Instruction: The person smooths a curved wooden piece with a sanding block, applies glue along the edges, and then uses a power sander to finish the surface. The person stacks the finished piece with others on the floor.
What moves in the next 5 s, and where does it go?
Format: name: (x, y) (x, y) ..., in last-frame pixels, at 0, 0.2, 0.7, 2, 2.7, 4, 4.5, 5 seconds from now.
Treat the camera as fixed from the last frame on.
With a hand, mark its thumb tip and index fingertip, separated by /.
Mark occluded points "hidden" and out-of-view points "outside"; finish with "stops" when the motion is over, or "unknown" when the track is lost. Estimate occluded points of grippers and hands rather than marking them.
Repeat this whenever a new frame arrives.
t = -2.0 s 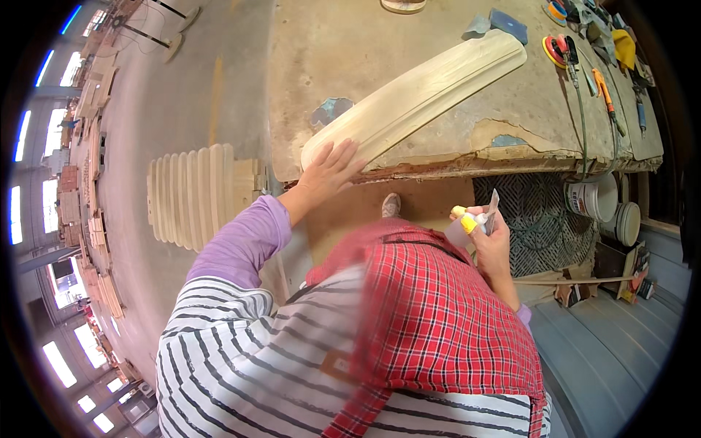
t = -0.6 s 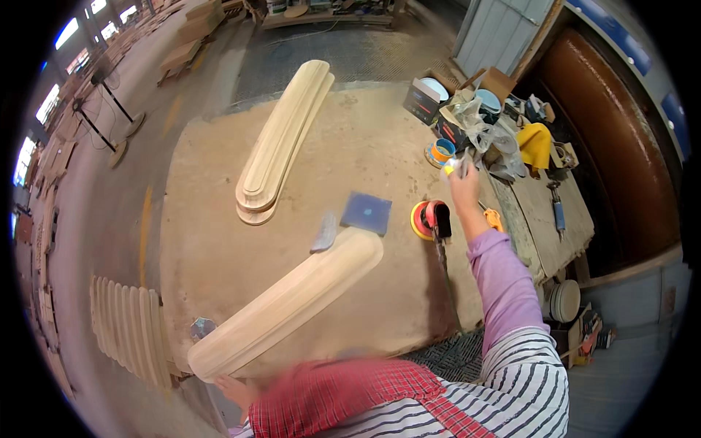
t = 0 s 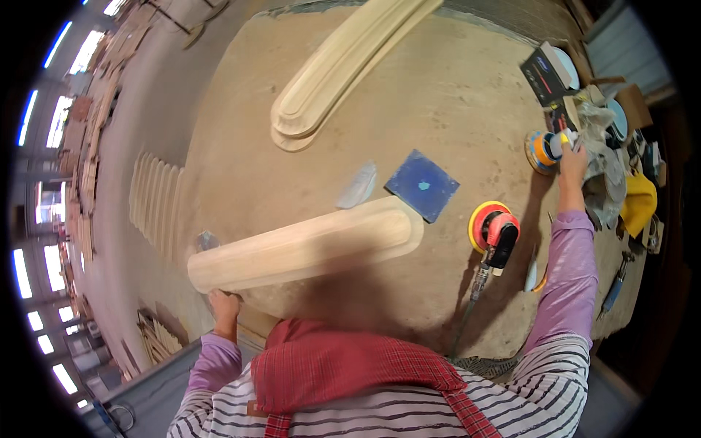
long curved wooden board: (307, 245) (313, 244) (313, 246) (336, 198) stops
blue square sanding block: (422, 185) (422, 185) (422, 185) (359, 183) (269, 299) (176, 328) (214, 341) (211, 325)
gray sandpaper piece: (358, 187) (358, 187) (358, 187) hidden (278, 233) (206, 286) hidden hidden
left hand: (232, 294)/(220, 290) (232, 294)/(215, 287) (226, 301)/(209, 291) (281, 304)/(281, 289) (242, 268)/(245, 250) (187, 325)/(187, 304) (219, 328)/(213, 308) (223, 300)/(219, 288)
right hand: (564, 138)/(568, 138) (568, 141)/(584, 144) (567, 147)/(567, 147) (371, 171)/(365, 161) (298, 279)/(293, 265) (184, 310)/(185, 291) (236, 317)/(204, 284) (224, 320)/(205, 300)

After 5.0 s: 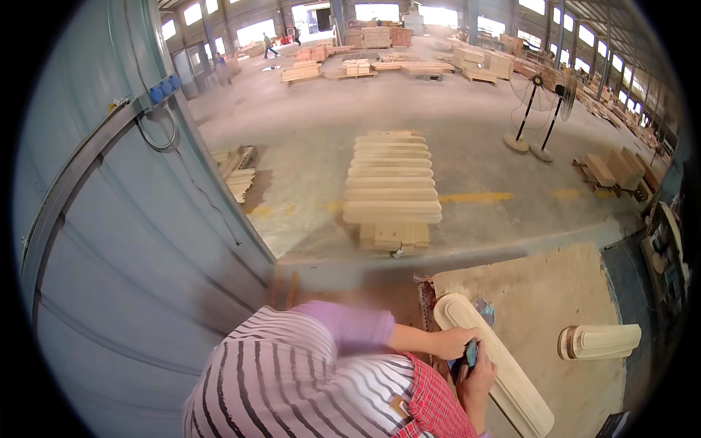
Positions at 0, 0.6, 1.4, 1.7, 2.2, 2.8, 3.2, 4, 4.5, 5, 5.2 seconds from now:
long curved wooden board: (498, 367) (498, 367) (474, 396) (473, 399) (468, 387) (472, 380) (469, 382) (470, 380) (479, 365) (493, 362) (496, 363)
blue square sanding block: (468, 356) (437, 297) (417, 356) (391, 354) (422, 331) (435, 336) (434, 339) (426, 344) (427, 322) (422, 300) (437, 322)
gray sandpaper piece: hidden hidden (399, 341) (383, 329) (416, 306) hidden hidden (425, 320) (420, 300) (414, 278) (434, 307)
left hand: (468, 349)/(478, 342) (426, 295)/(434, 291) (475, 335)/(486, 332) (469, 362)/(502, 361) (459, 350)/(494, 349) (464, 347)/(497, 345) (463, 347)/(497, 345) (463, 345)/(497, 344) (458, 338)/(495, 341) (462, 335)/(495, 340) (464, 334)/(497, 339)
right hand: (464, 362)/(482, 340) (422, 310)/(441, 299) (418, 343)/(422, 355) (396, 346)/(393, 358) (433, 326)/(424, 335) (436, 332)/(433, 338) (438, 335)/(435, 343) (440, 339)/(426, 349) (438, 318)/(425, 329) (433, 296)/(423, 297) (448, 321)/(435, 322)

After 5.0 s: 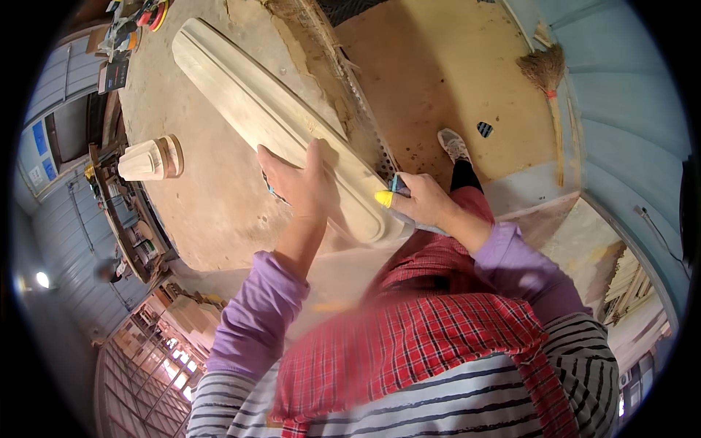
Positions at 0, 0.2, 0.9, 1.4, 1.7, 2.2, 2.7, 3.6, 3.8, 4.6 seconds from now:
long curved wooden board: (279, 118) (275, 117) (274, 119) (275, 118) (276, 123) (283, 117) (285, 124) (285, 128) stops
blue square sanding block: (400, 188) (364, 153) (372, 156) (343, 125) (378, 160) (397, 239) (367, 146) (344, 117) (335, 102) (483, 144)
gray sandpaper piece: (422, 224) (377, 179) (366, 164) (359, 154) (381, 199) (412, 266) hidden hidden hidden (486, 191)
left hand: (313, 141)/(259, 143) (309, 141)/(256, 145) (311, 143)/(259, 144) (311, 140)/(258, 143) (311, 141)/(257, 144) (308, 133)/(253, 138) (316, 135)/(263, 137) (312, 138)/(263, 141) (309, 130)/(260, 132) (390, 195)/(354, 163)
right hand: (382, 198)/(399, 192) (344, 160)/(369, 155) (356, 167)/(374, 158) (334, 141)/(350, 128) (358, 171)/(374, 158) (385, 246)/(400, 224) (351, 150)/(359, 128) (328, 126)/(348, 107) (318, 114)/(341, 93) (465, 147)/(473, 133)

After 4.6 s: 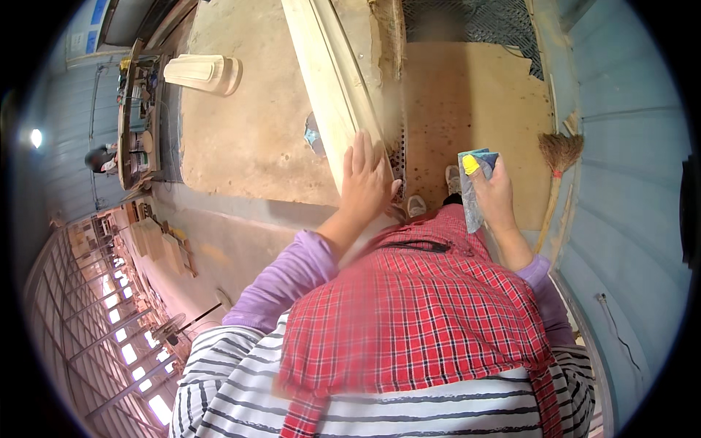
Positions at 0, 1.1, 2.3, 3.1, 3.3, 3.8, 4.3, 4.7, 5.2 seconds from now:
long curved wooden board: (342, 99) (336, 101) (337, 94) (306, 109) (304, 104) (295, 105) (291, 112) (284, 113) (301, 120)
blue square sanding block: (481, 168) (468, 172) (382, 102) (294, 57) (328, 156) (316, 151) (321, 197) (309, 177) (336, 203)
gray sandpaper piece: (471, 203) (478, 203) (403, 121) (332, 129) (313, 131) (300, 128) (305, 173) (292, 152) (318, 185)
left hand: (396, 182)/(381, 145) (386, 193)/(369, 164) (388, 192)/(384, 167) (353, 202)/(325, 197) (353, 200)/(327, 196) (350, 199)/(328, 193) (344, 203)/(325, 196) (339, 197)/(320, 191) (373, 207)/(350, 200)
right hand: (467, 163)/(477, 158) (456, 183)/(461, 170) (380, 115)/(375, 118) (301, 57)/(279, 66) (339, 168)/(322, 178) (325, 156)/(303, 174) (334, 194)/(308, 210) (317, 179)/(293, 195) (347, 198)/(324, 220)

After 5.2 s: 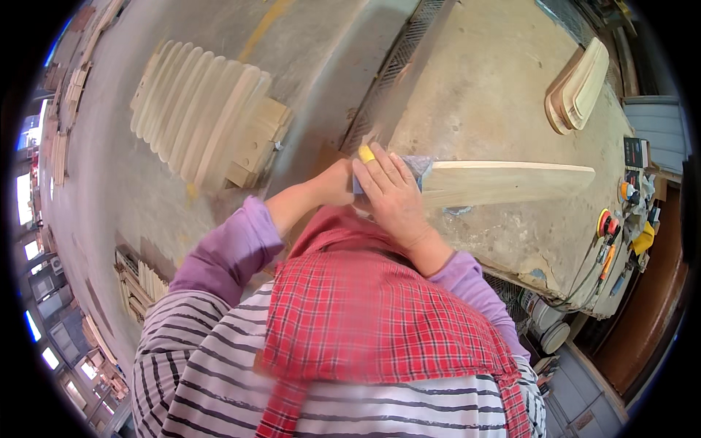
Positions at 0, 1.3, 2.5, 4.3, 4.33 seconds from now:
long curved wooden board: (482, 183) (442, 192) (509, 189) (506, 182) (507, 180)
blue square sanding block: (389, 175) (558, 181) (478, 209) (475, 205) (488, 202)
gray sandpaper piece: (416, 168) (574, 199) hidden hidden hidden
left hand: (367, 202)/(381, 174) (307, 194)/(309, 176) (463, 169)/(478, 144) (465, 158)/(474, 138) (463, 157)/(471, 138)
right hand: (388, 186)/(377, 156) (554, 182)/(557, 170) (472, 208)/(490, 196) (473, 207)/(493, 193) (480, 207)/(500, 193)

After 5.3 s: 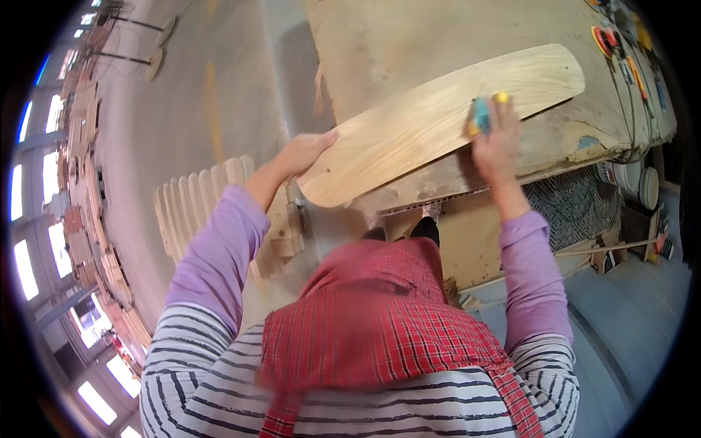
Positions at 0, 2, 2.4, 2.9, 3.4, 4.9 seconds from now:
long curved wooden board: (438, 120) (467, 104) (419, 119) (403, 140) (401, 145) (437, 117)
blue square sanding block: (485, 115) (413, 137) (403, 142) (351, 172) (370, 136) (529, 4)
gray sandpaper piece: hidden (408, 155) (375, 160) (339, 168) (368, 128) (532, 25)
left hand: (335, 132)/(332, 149) (334, 143)/(308, 133) (408, 171)/(353, 152) (325, 199)/(294, 186) (325, 170)/(313, 140) (310, 154)/(286, 162)
right hand: (480, 126)/(488, 97) (418, 107)/(395, 118) (372, 147)/(356, 166) (380, 136)/(361, 107) (382, 138)/(360, 108) (547, 47)/(549, 47)

